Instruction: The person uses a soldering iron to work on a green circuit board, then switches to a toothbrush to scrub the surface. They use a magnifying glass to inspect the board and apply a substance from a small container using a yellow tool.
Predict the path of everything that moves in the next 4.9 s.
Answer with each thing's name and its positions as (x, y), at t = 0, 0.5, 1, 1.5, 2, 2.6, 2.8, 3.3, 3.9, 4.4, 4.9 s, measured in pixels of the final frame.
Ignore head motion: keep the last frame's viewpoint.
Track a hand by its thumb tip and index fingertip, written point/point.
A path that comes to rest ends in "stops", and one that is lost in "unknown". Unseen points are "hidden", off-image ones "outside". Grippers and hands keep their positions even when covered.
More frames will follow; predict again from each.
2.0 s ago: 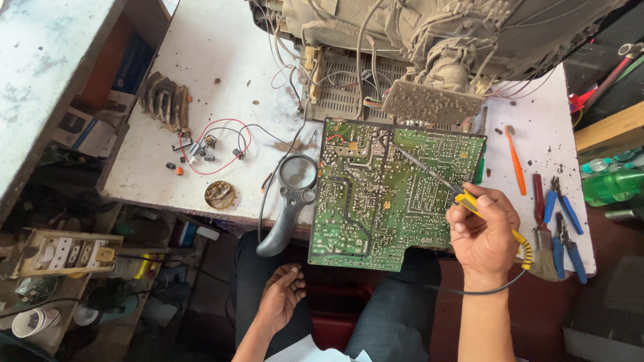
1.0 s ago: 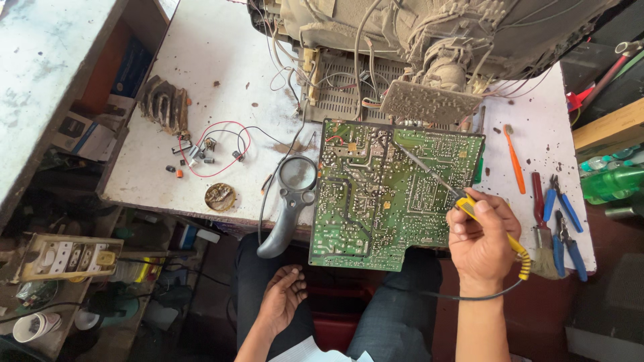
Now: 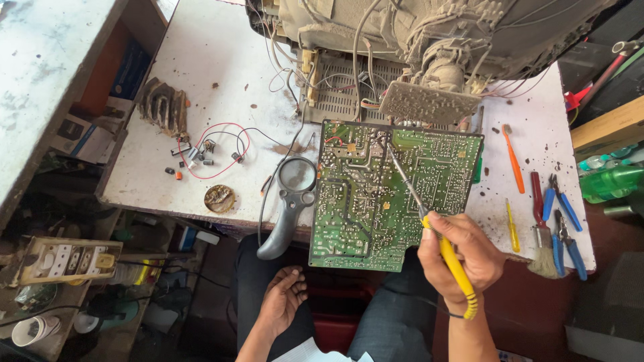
yellow soldering iron: (429, 221) (424, 222) (433, 217) (464, 194) (473, 184) (474, 188) (473, 189) (456, 207) (443, 215) (440, 217) (437, 220)
right hand: (427, 226)/(434, 213) (420, 226)/(427, 213) (440, 223)/(443, 212) (483, 194)/(470, 188) (494, 181)/(478, 178) (495, 185)/(479, 180) (494, 185)/(476, 181) (474, 205)/(464, 202) (460, 218)/(451, 210) (454, 219)/(450, 212) (445, 225)/(446, 216)

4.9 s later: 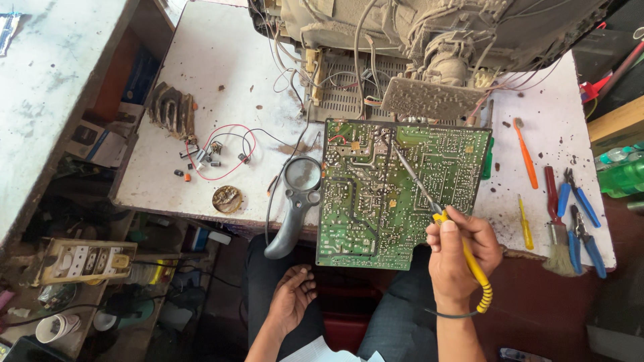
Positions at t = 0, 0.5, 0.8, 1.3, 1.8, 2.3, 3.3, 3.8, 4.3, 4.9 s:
yellow soldering iron: (441, 217) (435, 218) (478, 231) (491, 263) (362, 290) (212, 239) (159, 169) stops
orange toothbrush: (527, 154) (527, 154) (527, 154) (527, 154) (527, 154) (527, 154) (529, 150) (416, 207) (417, 188) (420, 195)
left hand: (303, 269)/(307, 268) (303, 269)/(307, 267) (303, 272)/(307, 269) (304, 274)/(307, 272) (344, 335)/(345, 313) (229, 255)/(225, 239) (163, 187)/(142, 176) (335, 234)/(315, 207) (349, 214)/(317, 178) (337, 214)/(315, 184)
right hand: (449, 223)/(451, 214) (440, 227)/(446, 217) (492, 240)/(487, 236) (501, 268)/(501, 261) (341, 310)/(354, 292) (324, 315)/(333, 285) (536, 168)/(534, 167) (429, 222)/(434, 204) (425, 200)/(426, 189) (426, 196)/(430, 200)

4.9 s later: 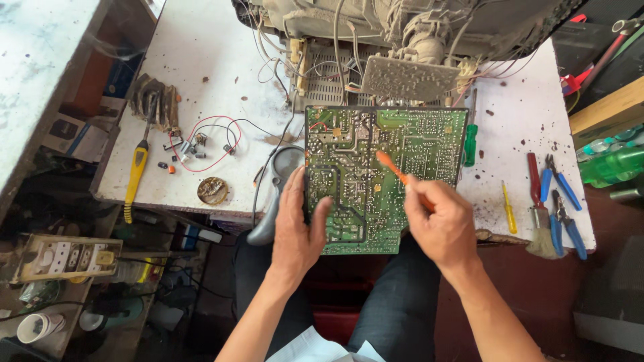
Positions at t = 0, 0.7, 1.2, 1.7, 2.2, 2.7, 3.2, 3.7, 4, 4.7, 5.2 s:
orange toothbrush: (404, 179) (394, 175) (391, 158) (396, 161) (404, 156) (401, 153) (413, 158) (398, 182) (402, 182) (409, 198) (538, 178)
left hand: (323, 200)/(301, 171) (292, 198)/(281, 174) (329, 187)/(316, 158) (331, 187)/(317, 159) (330, 186)/(316, 160) (329, 186)/(313, 160) (330, 189)/(313, 161) (330, 189)/(315, 160) (332, 189)/(316, 161) (327, 183)/(306, 153) (323, 213)/(303, 192)
right hand: (412, 181)/(416, 184) (402, 177)/(408, 176) (397, 161)/(402, 176) (399, 174)/(406, 176) (397, 167)/(401, 177) (390, 171)/(397, 177) (409, 171)/(414, 177) (398, 181)/(405, 188) (402, 185)/(408, 191) (415, 204)/(419, 203) (524, 181)/(533, 176)

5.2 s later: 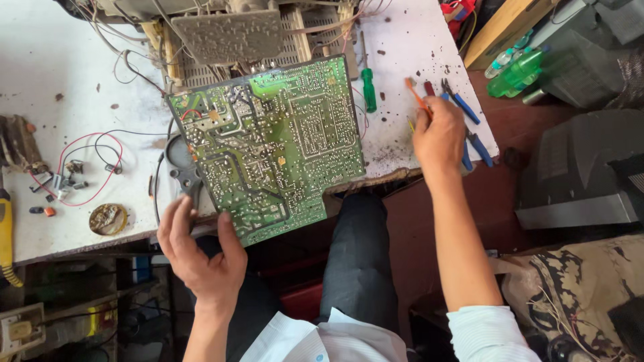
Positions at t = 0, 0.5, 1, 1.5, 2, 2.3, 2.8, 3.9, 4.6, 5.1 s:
orange toothbrush: (423, 105) (405, 110) (405, 110) (405, 110) (413, 97) (417, 91) (421, 83) (322, 225) (309, 226) (304, 214)
small yellow screwdriver: (412, 126) (381, 168) (322, 272) (370, 223) (403, 155) (417, 125) (435, 87) (353, 236) (343, 236) (331, 227)
green circuit board: (274, 148) (274, 148) (274, 148) (274, 148) (274, 148) (274, 148) (274, 148) (268, 160) (263, 162) (262, 163)
left hand: (221, 212)/(184, 199) (318, 256)/(303, 229) (294, 263)/(291, 271) (235, 257)/(241, 269) (191, 279)/(226, 287) (204, 270)/(223, 271) (227, 266)/(224, 261) (215, 201)/(185, 181) (208, 200)/(189, 183) (207, 201)/(191, 185)
right hand: (419, 111)/(425, 103) (386, 179)/(385, 179) (325, 278)/(324, 264) (379, 216)/(378, 210) (417, 78)/(410, 72) (411, 80)/(420, 49) (420, 83)/(436, 90) (343, 219)/(339, 206) (324, 220)/(323, 212) (312, 211)/(325, 221)

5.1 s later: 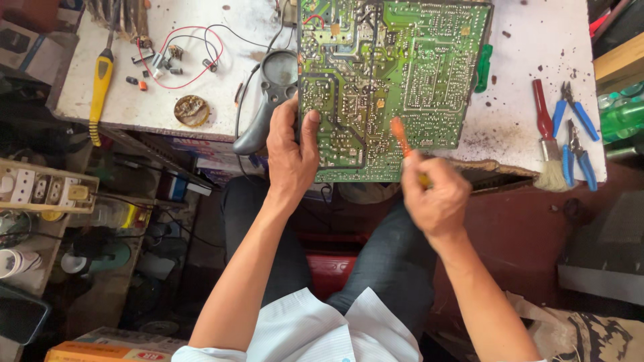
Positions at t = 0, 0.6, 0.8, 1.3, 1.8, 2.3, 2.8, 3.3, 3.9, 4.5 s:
orange toothbrush: (409, 153) (407, 175) (390, 172) (390, 181) (395, 173) (387, 196) (385, 193) (394, 175) (383, 147) (371, 167)
small yellow screwdriver: (424, 180) (425, 202) (400, 197) (405, 203) (409, 198) (399, 218) (398, 220) (408, 206) (392, 175) (381, 192)
right hand: (403, 161)/(411, 177) (405, 180)/(409, 188) (388, 176)/(397, 183) (387, 183)/(395, 188) (389, 179)/(400, 197) (385, 198)/(392, 198) (385, 196)/(393, 205) (390, 187)/(396, 192) (386, 155)/(398, 168) (382, 161)/(391, 179)

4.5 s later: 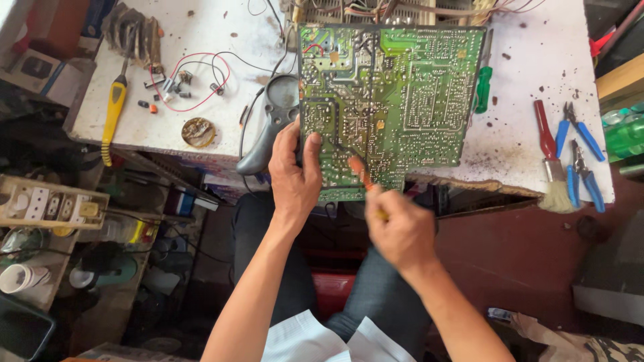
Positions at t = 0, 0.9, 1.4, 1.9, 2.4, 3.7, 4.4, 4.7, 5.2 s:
orange toothbrush: (370, 187) (442, 188) (523, 138) (516, 141) stops
small yellow screwdriver: (381, 212) (452, 215) (544, 142) (521, 221) (461, 238) (393, 212) (396, 215) (394, 214) (412, 230)
grey magnifying glass: (277, 120) (277, 120) (285, 124) (255, 132) (356, 220) (387, 220) stops
left hand: (314, 134)/(303, 115) (312, 133)/(305, 116) (295, 143)/(276, 126) (266, 163)/(249, 151) (365, 243)/(359, 220) (392, 239)/(383, 215) stops
right hand: (382, 181)/(392, 199) (440, 196)/(446, 209) (528, 145)/(543, 140) (534, 205)/(527, 191) (456, 228)/(438, 222) (375, 192)/(388, 181) (378, 195)/(388, 182) (382, 195)/(394, 185) (385, 198)/(396, 186)

